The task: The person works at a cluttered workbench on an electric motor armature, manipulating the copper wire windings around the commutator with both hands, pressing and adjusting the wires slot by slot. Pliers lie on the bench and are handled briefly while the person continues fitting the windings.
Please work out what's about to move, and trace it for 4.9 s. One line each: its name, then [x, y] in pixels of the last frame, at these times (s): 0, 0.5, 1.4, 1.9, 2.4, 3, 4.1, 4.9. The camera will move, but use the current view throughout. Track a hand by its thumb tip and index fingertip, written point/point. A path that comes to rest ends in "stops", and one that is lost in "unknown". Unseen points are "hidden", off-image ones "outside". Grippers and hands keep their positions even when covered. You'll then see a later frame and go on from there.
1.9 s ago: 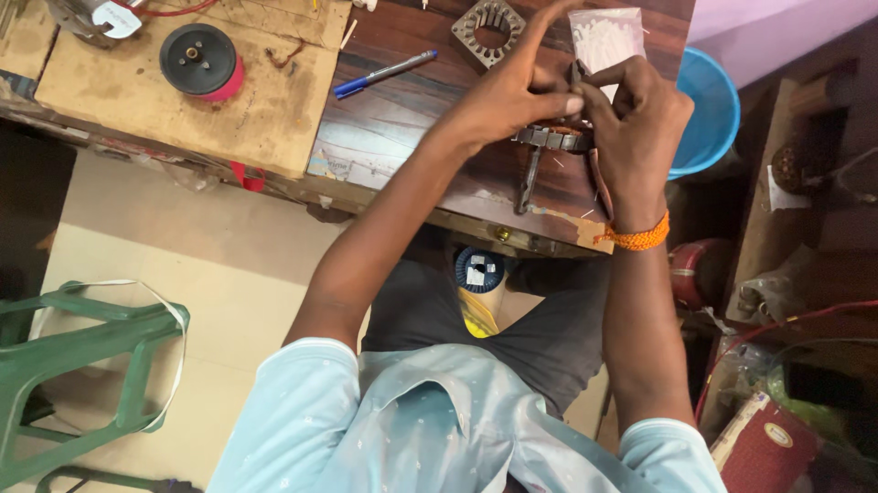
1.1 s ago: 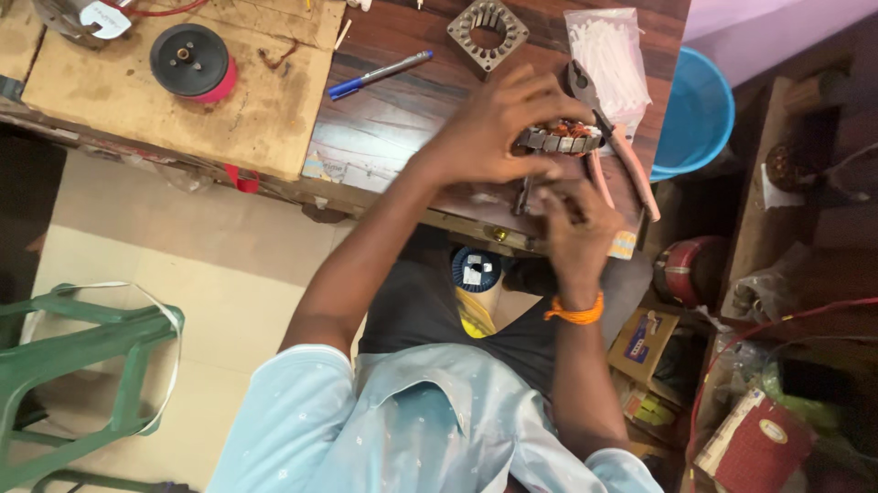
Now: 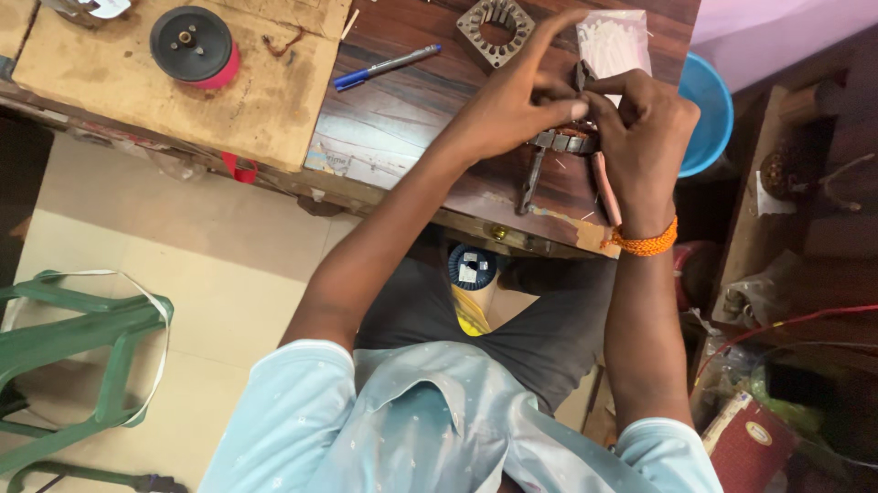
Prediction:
left hand: [578, 110]/[577, 29] [553, 134]/[589, 39] [558, 167]/[575, 135] [585, 126]/[577, 16] [557, 129]/[576, 9] [564, 170]/[586, 127] [574, 122]/[580, 12] [554, 138]/[606, 59]
right hand: [590, 97]/[603, 90] [552, 161]/[566, 158] [619, 151]/[622, 150] [595, 103]/[615, 104] [565, 155]/[577, 156] [582, 203]/[585, 198] [592, 96]/[610, 98] [576, 171]/[584, 169]

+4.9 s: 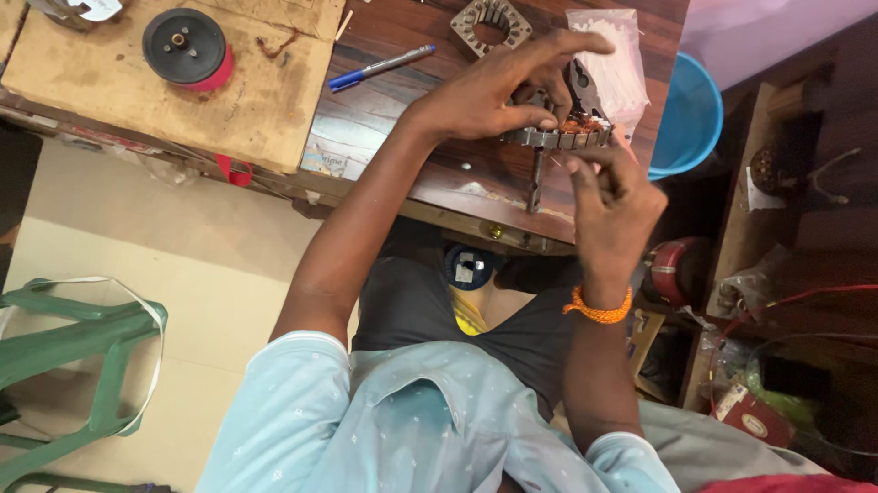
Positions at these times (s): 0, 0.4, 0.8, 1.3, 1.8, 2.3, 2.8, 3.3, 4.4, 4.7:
copper-wound motor armature with shaft: [554, 133] [570, 136] [574, 139] [565, 138] [534, 137] [562, 134] [565, 125] [565, 110] [600, 92] [607, 73]
blue plastic bucket: [685, 115] [685, 115] [685, 115] [685, 115] [685, 115] [685, 115] [685, 115] [685, 115] [685, 115] [712, 88]
left hand: [551, 132]/[600, 54] [561, 166]/[585, 106] [560, 161]/[572, 126] [573, 134]/[563, 46] [559, 133]/[579, 15] [552, 166]/[582, 103] [549, 158]/[565, 117] [551, 142]/[564, 94] [587, 123]/[580, 79] [602, 109]/[588, 68]
right hand: [572, 165]/[580, 163] [564, 195]/[566, 188] [605, 155]/[610, 152] [585, 99]/[605, 99] [560, 136]/[579, 139] [531, 194]/[538, 199] [562, 221]/[567, 217] [574, 205]/[573, 206] [771, 159]/[756, 172] [780, 87]/[768, 109]

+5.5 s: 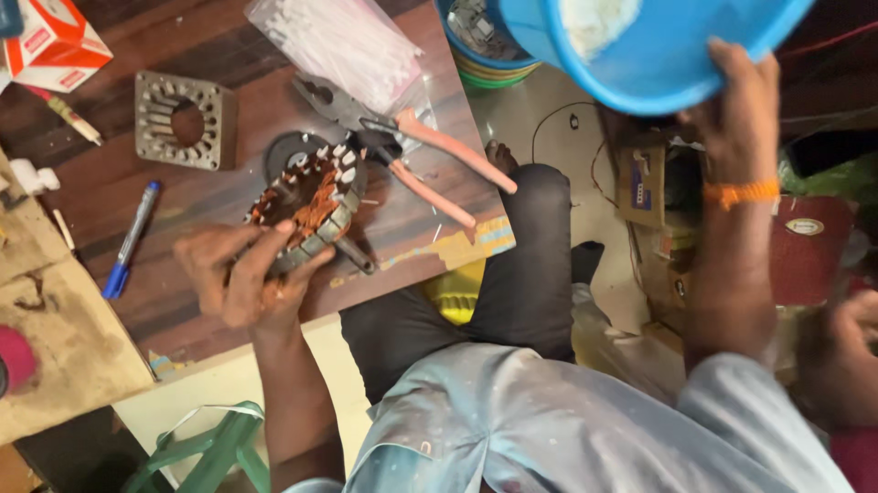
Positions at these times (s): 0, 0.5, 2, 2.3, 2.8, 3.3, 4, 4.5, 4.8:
copper-wound motor armature with shaft: [310, 205] [313, 218] [331, 185] [321, 216] [340, 240] [312, 244] [347, 256] [346, 254] [344, 246]
blue plastic bucket: [658, 38] [641, 152] [599, 116] stops
blue plastic bucket: [477, 30] [477, 30] outside [804, 61] [833, 206] [761, 458] hidden hidden hidden
left hand: [338, 250]/[286, 228] [338, 251]/[286, 235] [350, 232]/[299, 209] [339, 256]/[291, 236] [347, 266]/[296, 244] [323, 284]/[275, 248] [365, 274]/[317, 256] [367, 267]/[324, 262] [367, 250]/[325, 242]
right hand: [714, 40]/[706, 35] [660, 197]/[651, 194] outside [728, 136]/[742, 130] [693, 215]/[699, 209] outside [764, 412]/[777, 396] [404, 263]/[400, 250] [421, 248]/[417, 241]

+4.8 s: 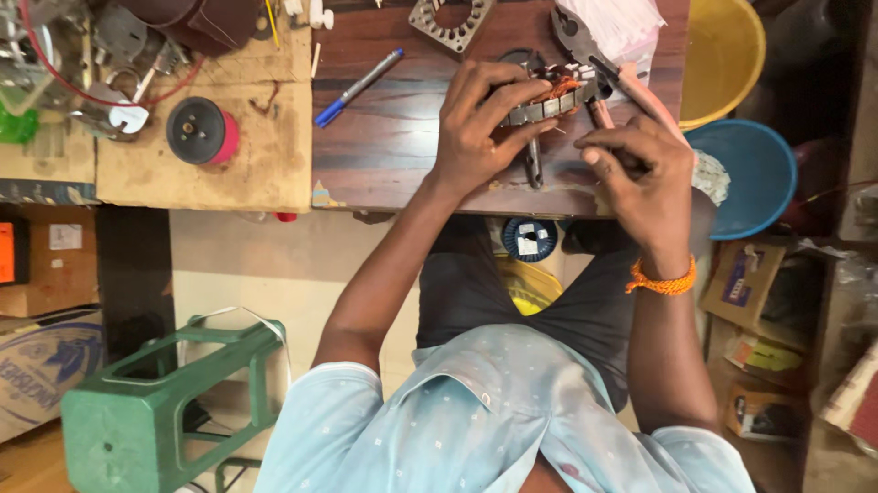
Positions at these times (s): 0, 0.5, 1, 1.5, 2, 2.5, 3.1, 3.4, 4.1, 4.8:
copper-wound motor armature with shaft: [545, 101] [550, 104] [547, 100] [554, 96] [561, 100] [561, 101] [552, 97] [561, 96] [565, 100] [567, 91]
left hand: [553, 121]/[542, 82] [559, 125]/[549, 82] [561, 61]/outside [548, 109]/[572, 25] [557, 128]/[551, 86] [569, 76]/outside [541, 94]/[554, 1] [559, 131]/[574, 61] [565, 89]/outside [556, 108]/[576, 18]
right hand: [586, 148]/[588, 138] [582, 64]/[580, 57] [574, 43]/[601, 38] [546, 144]/[555, 145] [616, 92]/[623, 92] [574, 49]/[590, 37] [550, 130]/[562, 129] [583, 149]/[587, 145] [583, 46]/[596, 35] [554, 140]/[569, 141]

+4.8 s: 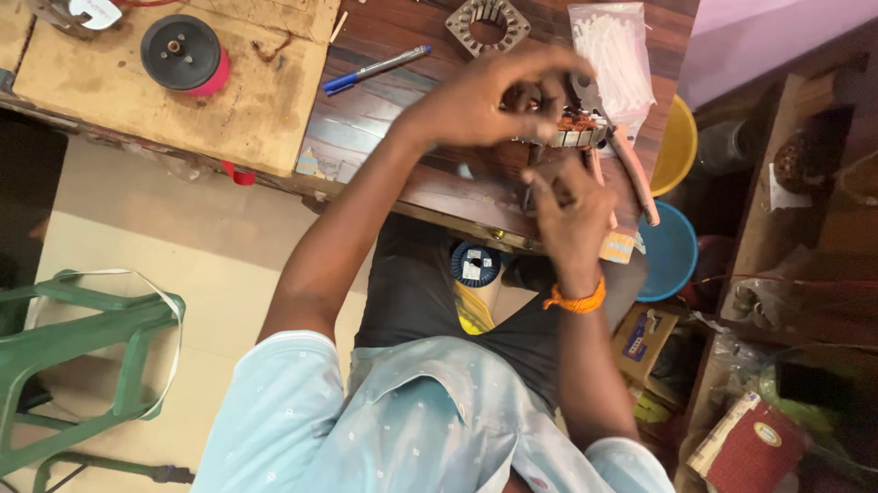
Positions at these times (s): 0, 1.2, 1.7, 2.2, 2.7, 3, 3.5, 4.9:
copper-wound motor armature with shaft: [565, 131] [533, 130] [561, 128] [554, 132] [530, 126] [554, 126] stops
left hand: [551, 144]/[590, 70] [555, 112]/outside [554, 159]/[580, 96] [552, 151]/[559, 112] [556, 118]/[568, 3] [545, 128]/[580, 67] [546, 151]/[558, 112] [551, 158]/[565, 98]
right hand: [536, 173]/[550, 177] [568, 105]/[591, 110] [560, 174]/[568, 171] [583, 107]/[591, 101] [566, 114]/[584, 114] [537, 165]/[553, 170] [610, 139]/[619, 137] [598, 158]/[607, 157]

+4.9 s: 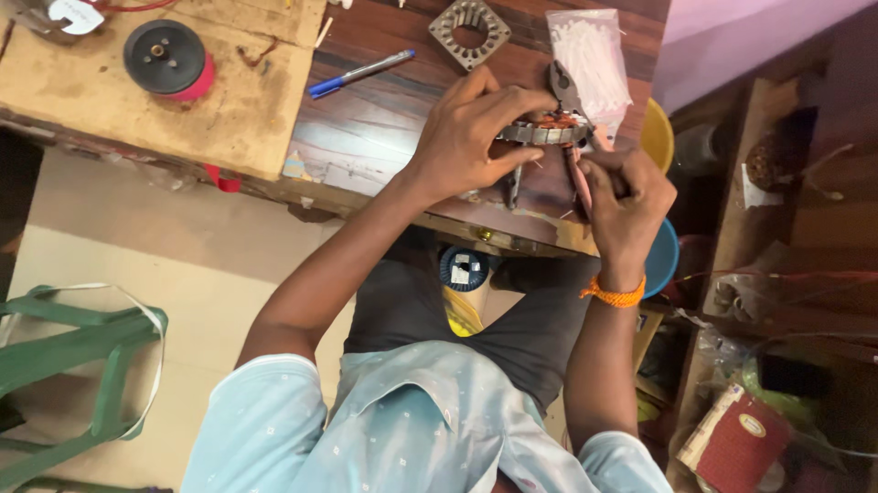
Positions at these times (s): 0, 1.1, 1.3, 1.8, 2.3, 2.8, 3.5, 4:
copper-wound motor armature with shaft: [545, 130] [541, 128] [543, 129] [536, 134] [517, 129] [542, 127] [532, 132] [525, 132]
left hand: [537, 162]/[551, 102] [538, 130]/[558, 62] [540, 159]/[562, 96] [540, 152]/[540, 108] [530, 119]/[553, 24] [530, 150]/[560, 93] [551, 140]/[545, 72] [533, 125]/[559, 33]
right hand: [585, 162]/[593, 160] [523, 165]/[542, 175] [542, 179]/[548, 177] [564, 104]/[572, 98] [537, 131]/[553, 129] [537, 179]/[546, 178] [565, 101]/[577, 94] [529, 152]/[545, 149]

